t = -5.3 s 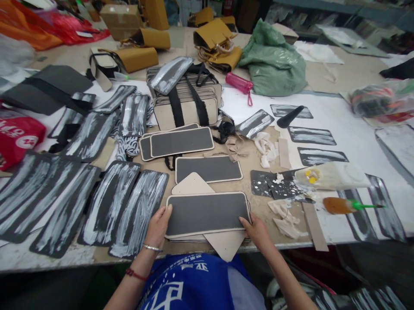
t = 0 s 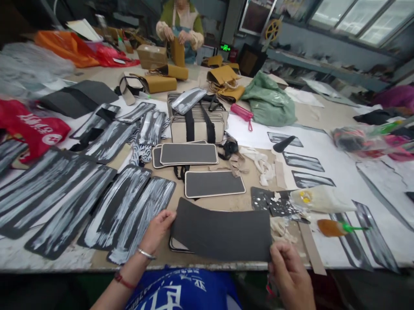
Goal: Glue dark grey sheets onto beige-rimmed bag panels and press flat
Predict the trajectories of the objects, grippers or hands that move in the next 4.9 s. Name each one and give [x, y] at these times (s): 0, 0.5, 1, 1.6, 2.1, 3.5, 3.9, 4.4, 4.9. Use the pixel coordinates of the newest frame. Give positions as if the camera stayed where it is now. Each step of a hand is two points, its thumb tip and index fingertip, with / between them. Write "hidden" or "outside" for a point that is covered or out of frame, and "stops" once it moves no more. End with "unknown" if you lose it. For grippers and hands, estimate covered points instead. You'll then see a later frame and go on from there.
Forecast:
dark grey glued sheet: [221, 232] [215, 233] [217, 231] [215, 229] [218, 230] [214, 231] stops
left hand: [177, 214]/[175, 219] [177, 224]/[174, 231] [175, 223]/[176, 229] [178, 222]/[178, 228] [181, 225]/[180, 230] [170, 225]/[173, 229] stops
right hand: [272, 249]/[271, 251] [255, 245]/[255, 252] [251, 240]/[254, 248] [253, 240]/[256, 248] [257, 239]/[256, 246] [247, 238]/[250, 245] [249, 237]/[250, 245] [249, 241]/[250, 247] [248, 241]/[250, 247]

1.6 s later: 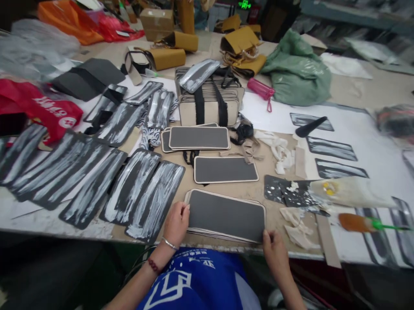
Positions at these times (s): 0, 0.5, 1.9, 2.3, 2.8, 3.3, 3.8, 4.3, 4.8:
left hand: [188, 207]/[189, 212] [191, 209]/[190, 214] [181, 208]/[184, 212] [184, 208]/[183, 213] [184, 208]/[182, 212] [183, 207]/[184, 213] [182, 206]/[182, 211] [177, 206]/[178, 210] [217, 225]/[222, 207]
right hand: [266, 231]/[267, 238] [270, 230]/[268, 236] [259, 227]/[261, 234] [262, 227]/[262, 234] [261, 230]/[261, 236] [259, 230]/[261, 235] [258, 230]/[260, 236] [256, 230]/[258, 236] [260, 229]/[258, 234]

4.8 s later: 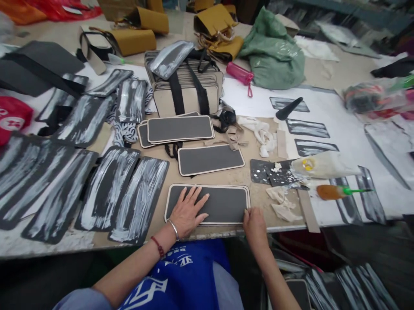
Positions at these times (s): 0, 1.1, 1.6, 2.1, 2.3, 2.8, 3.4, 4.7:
beige bag panel: [207, 205] [207, 205] [207, 205] [207, 205] [212, 204] [210, 206] [216, 212] [204, 198]
dark grey glued sheet: [208, 205] [210, 204] [210, 204] [210, 204] [213, 205] [211, 206] [216, 212] [205, 198]
left hand: [205, 214]/[209, 196] [207, 219]/[206, 193] [190, 194]/[177, 180] [170, 196]/[167, 187] [171, 199]/[172, 193] [175, 198]/[172, 199] [172, 204]/[172, 195] [159, 189]/[164, 194]
right hand: [247, 210]/[246, 215] [227, 203]/[236, 184] [227, 202]/[235, 183] [231, 201]/[236, 183] [242, 202]/[246, 193] [248, 208]/[249, 201] [249, 205]/[248, 202] [238, 184]/[237, 186]

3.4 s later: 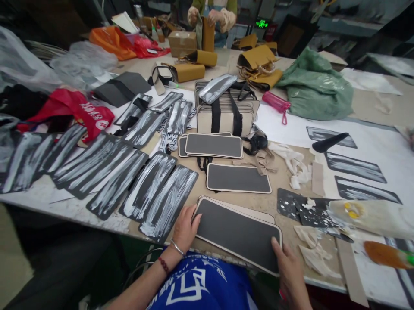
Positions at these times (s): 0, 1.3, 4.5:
beige bag panel: [237, 235] [230, 219] [212, 150]
dark grey glued sheet: [237, 235] [230, 219] [212, 150]
left hand: [197, 215]/[198, 206] [191, 198]/[192, 203] unknown
right hand: [273, 238]/[271, 235] [263, 212]/[261, 213] unknown

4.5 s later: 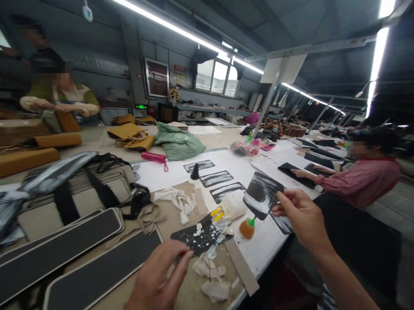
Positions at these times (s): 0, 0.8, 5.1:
dark grey glued sheet: [262, 195] [94, 240] outside
right hand: [277, 194]/[280, 195] [116, 263]/[123, 258] unknown

